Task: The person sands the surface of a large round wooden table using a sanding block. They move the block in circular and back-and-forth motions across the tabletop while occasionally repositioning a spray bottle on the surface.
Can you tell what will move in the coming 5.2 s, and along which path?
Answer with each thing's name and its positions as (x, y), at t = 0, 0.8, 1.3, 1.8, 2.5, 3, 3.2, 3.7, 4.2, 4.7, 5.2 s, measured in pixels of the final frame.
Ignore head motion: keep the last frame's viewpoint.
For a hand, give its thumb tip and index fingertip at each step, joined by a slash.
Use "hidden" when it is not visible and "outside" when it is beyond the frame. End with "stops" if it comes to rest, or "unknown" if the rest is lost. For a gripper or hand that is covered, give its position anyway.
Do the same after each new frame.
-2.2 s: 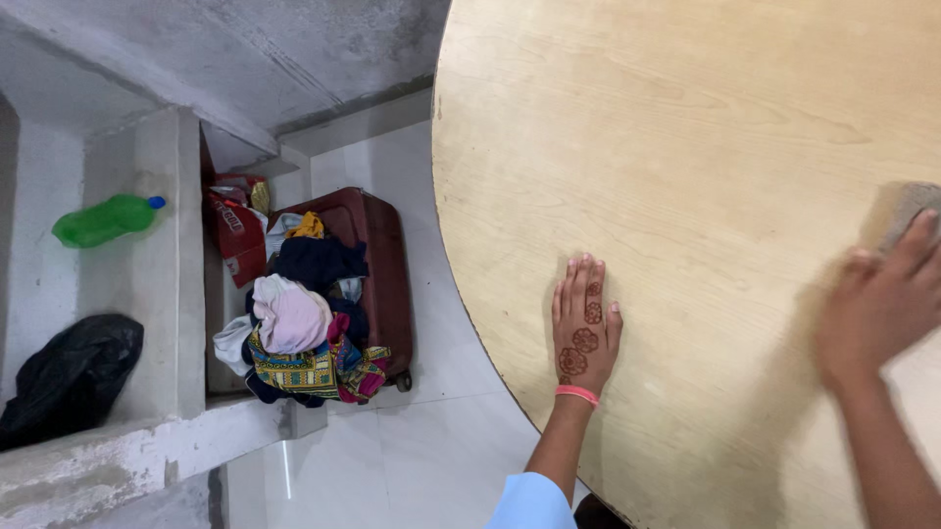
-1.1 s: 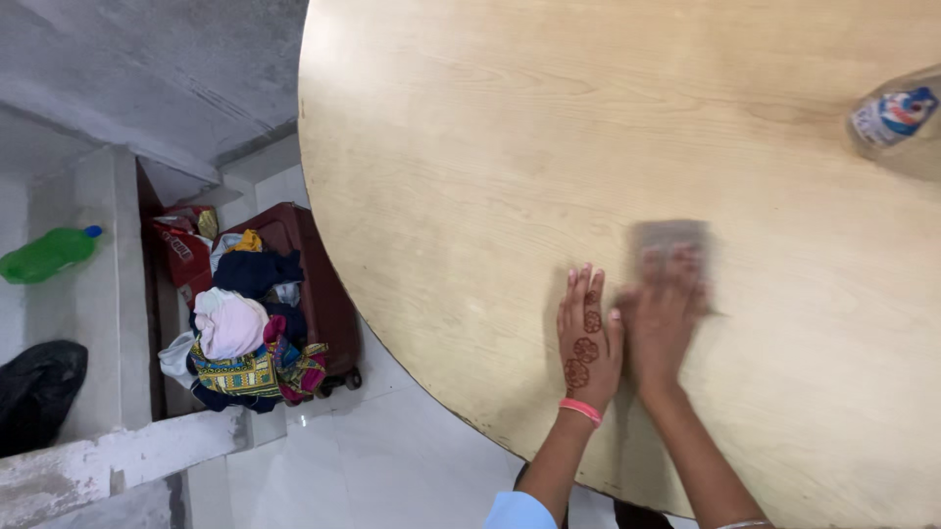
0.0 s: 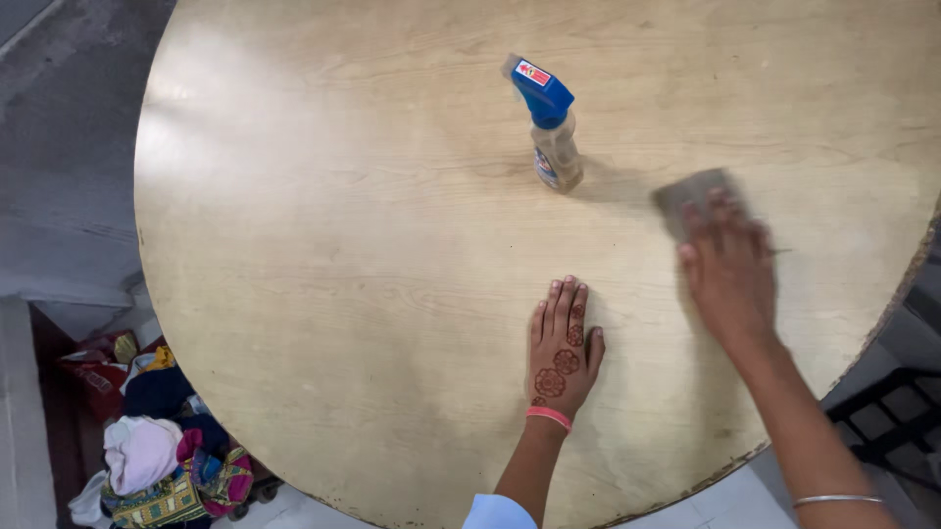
grey sanding pad: (700, 206) (708, 93) (871, 28) outside outside outside outside outside outside outside outside
left hand: (596, 329)/(581, 286) (692, 161)/(683, 111) (699, 145)/(693, 98) (687, 141)/(684, 95) outside (701, 0)/outside (696, 6)/outside (696, 6)/outside outside outside outside
right hand: (684, 254)/(691, 211) (691, 144)/(689, 95) (808, 68)/(838, 24) (797, 42)/outside outside outside outside outside outside outside outside

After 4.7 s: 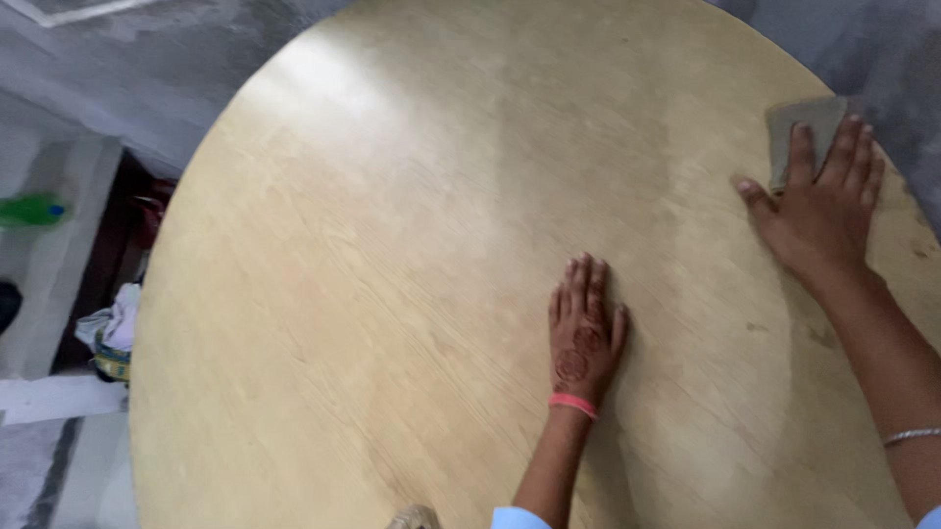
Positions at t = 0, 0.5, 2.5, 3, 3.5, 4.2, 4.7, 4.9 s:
grey sanding pad: (809, 138) (541, 183) hidden (589, 357) (794, 394) (851, 454) outside (800, 514)
left hand: (619, 302)/(597, 257) (613, 299)/(598, 263) (519, 405)/(489, 366) (526, 428)/(517, 389) (583, 498)/(566, 447) (588, 507)/(567, 456) outside/(560, 507) outside
right hand: (741, 178)/(805, 122) (556, 214)/(538, 176) (704, 299)/(740, 247) (620, 399)/(602, 356) (714, 420)/(773, 390) (777, 483)/(834, 440) outside outside/(783, 511)

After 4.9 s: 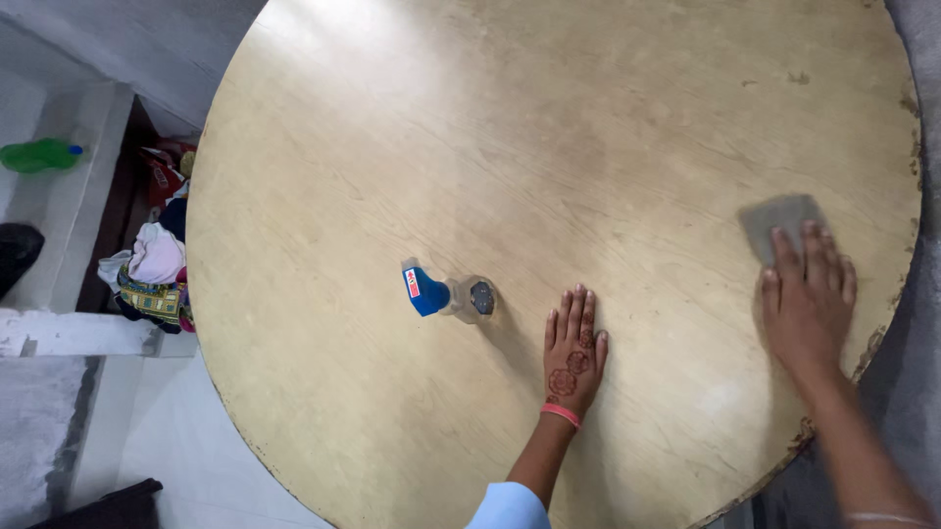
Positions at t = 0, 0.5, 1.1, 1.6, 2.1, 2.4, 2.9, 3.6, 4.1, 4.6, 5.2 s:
grey sanding pad: (782, 229) (657, 301) (616, 257) (722, 290) (578, 337) (644, 365) (688, 424) (694, 421) (731, 312) (751, 364) (766, 405)
left hand: (603, 333)/(591, 291) (604, 338)/(591, 296) (599, 346)/(587, 300) (558, 390)/(564, 350) (487, 421)/(498, 388) (498, 428)/(508, 378) (534, 453)/(540, 389) (581, 418)/(594, 355) (583, 445)/(591, 338) (590, 445)/(597, 337) (540, 445)/(545, 361)
right hand: (757, 274)/(770, 235) (687, 335)/(653, 304) (605, 301)/(609, 258) (670, 317)/(698, 283) (586, 380)/(584, 340) (599, 384)/(628, 354) (653, 459)/(685, 429) (656, 417)/(715, 409) (679, 312)/(736, 295) (701, 360)/(754, 338) (721, 412)/(769, 389)

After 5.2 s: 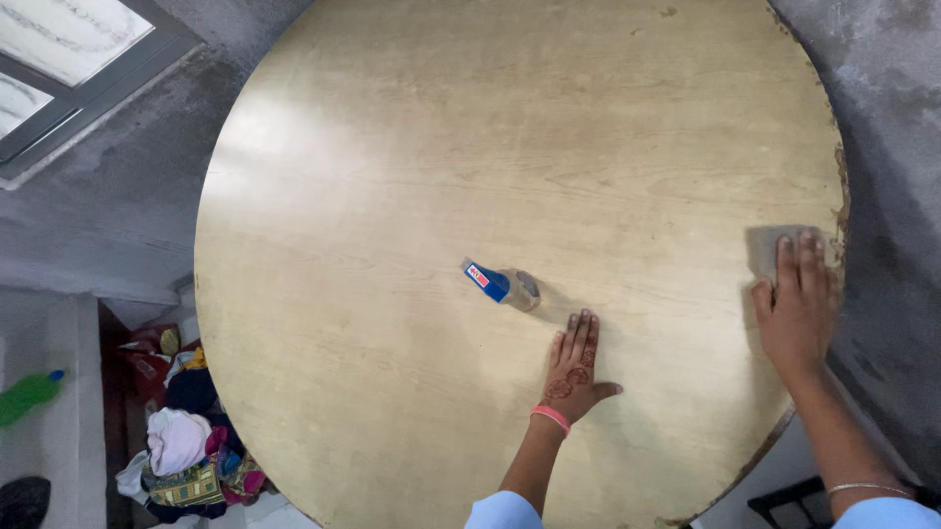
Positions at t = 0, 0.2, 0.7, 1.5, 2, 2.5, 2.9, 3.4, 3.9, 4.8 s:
grey sanding pad: (785, 256) (719, 314) (754, 338) (568, 363) (460, 374) (583, 436) (684, 443) (574, 442) (414, 410) (349, 337)
left hand: (625, 391)/(592, 316) (611, 413)/(571, 344) (610, 454)/(559, 365) (460, 429)/(423, 375) (449, 450)/(429, 389) (521, 499)/(519, 425) (526, 520)/(528, 428) (505, 483)/(500, 419) (399, 453)/(396, 417) (319, 356)/(318, 329)
right hand: (755, 280)/(780, 242) (682, 329)/(716, 301) (721, 361)/(750, 325) (539, 377)/(565, 354) (468, 404)/(463, 368) (561, 441)/(599, 431) (650, 453)/(695, 437) (554, 454)/(589, 436) (415, 435)/(422, 402) (347, 362)/(349, 332)

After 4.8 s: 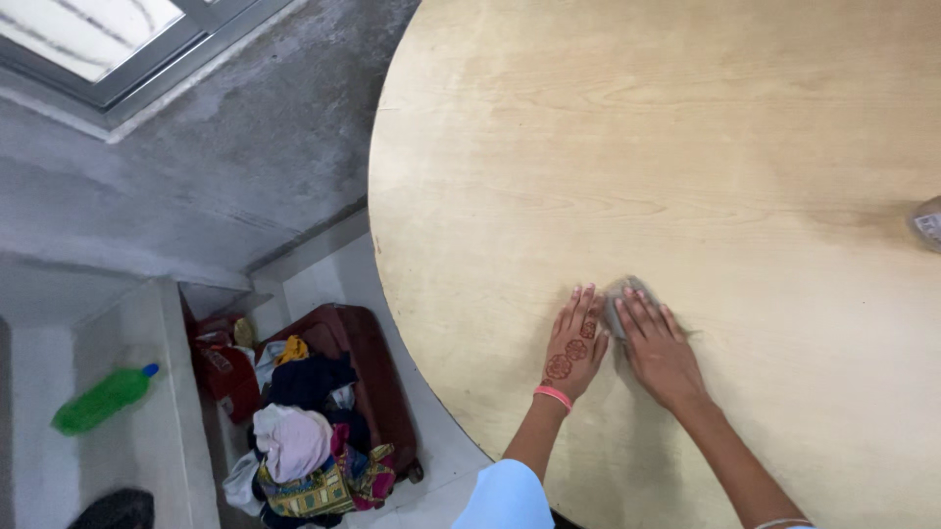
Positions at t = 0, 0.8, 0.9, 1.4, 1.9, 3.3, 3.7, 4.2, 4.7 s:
grey sanding pad: (629, 306) (736, 161) (755, 137) (602, 88) (824, 44) (640, 285) (876, 292) (777, 335) (767, 294)
left hand: (608, 334)/(601, 294) (601, 213)/(598, 175) (604, 208)/(600, 170) (604, 201)/(599, 169) (602, 201)/(599, 164) (627, 340)/(608, 294) (699, 372)/(694, 318) (692, 400)/(674, 348) (643, 403)/(615, 354)
right hand: (631, 342)/(629, 299) (704, 198)/(734, 157) (729, 164)/(756, 121) (589, 121)/(592, 83) (792, 76)/(822, 35) (634, 324)/(638, 282) (853, 334)/(882, 286) (728, 354)/(777, 327) (737, 328)/(756, 290)

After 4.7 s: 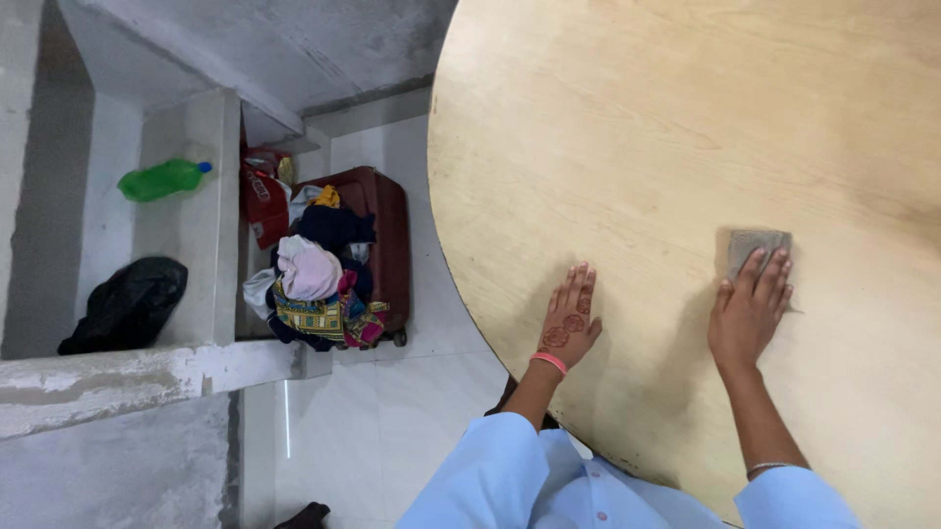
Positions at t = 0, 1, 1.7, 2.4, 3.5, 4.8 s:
grey sanding pad: (759, 257) (457, 180) (481, 135) (641, 129) (513, 28) outside
left hand: (599, 320)/(591, 268) (446, 190)/(435, 158) (477, 169)/(466, 137) (537, 178)/(533, 140) (465, 83)/(455, 52) outside
right hand: (715, 281)/(750, 250) (456, 198)/(443, 174) (498, 157)/(486, 123) (607, 155)/(632, 123) (528, 54)/(515, 27) outside

